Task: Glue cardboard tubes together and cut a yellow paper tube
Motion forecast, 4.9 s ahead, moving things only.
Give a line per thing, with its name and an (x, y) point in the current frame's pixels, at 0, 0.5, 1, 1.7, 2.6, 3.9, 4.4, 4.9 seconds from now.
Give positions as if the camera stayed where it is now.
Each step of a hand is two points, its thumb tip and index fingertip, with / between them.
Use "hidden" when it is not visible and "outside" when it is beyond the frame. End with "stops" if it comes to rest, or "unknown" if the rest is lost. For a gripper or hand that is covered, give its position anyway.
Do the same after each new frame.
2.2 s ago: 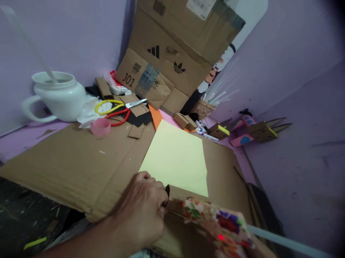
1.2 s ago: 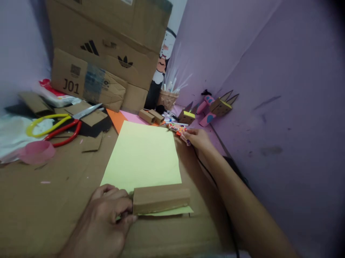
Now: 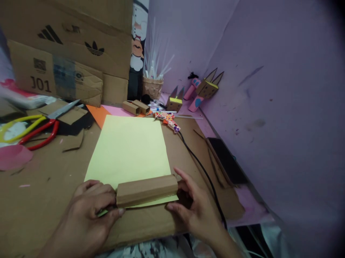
right hand: (170, 203)/(174, 169) (171, 202)/(175, 171) (172, 202)/(175, 174) (174, 199)/(176, 173) (173, 197)/(175, 174) (161, 200)/(178, 169) (177, 196)/(183, 170) (153, 207)/(181, 172)

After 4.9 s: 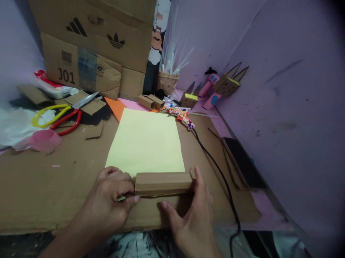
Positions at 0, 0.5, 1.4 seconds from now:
right hand: (166, 199)/(196, 168) (161, 193)/(194, 166) (180, 192)/(200, 165)

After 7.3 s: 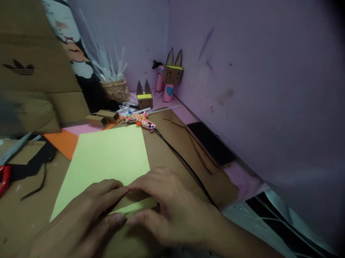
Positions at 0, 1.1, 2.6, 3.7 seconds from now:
long brown cardboard tube: (132, 199) (128, 205) (111, 201) (102, 207)
yellow paper sheet: (105, 165) (104, 184) (96, 182) (92, 177)
left hand: (121, 214)/(129, 194) (121, 135)/(119, 131) (117, 133)/(121, 131) (76, 235)/(79, 228)
right hand: (129, 219)/(125, 193) (141, 213)/(125, 201) (103, 213)/(108, 199) (103, 217)/(105, 208)

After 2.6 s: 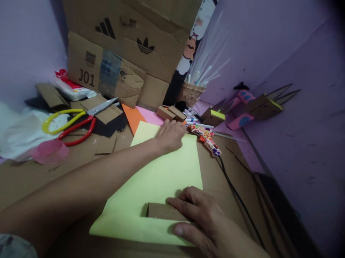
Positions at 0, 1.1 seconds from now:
long brown cardboard tube: (174, 214) (165, 214)
left hand: (180, 135)/(182, 134) (139, 229)/(142, 222)
right hand: (173, 228)/(164, 204) (167, 229)/(162, 214)

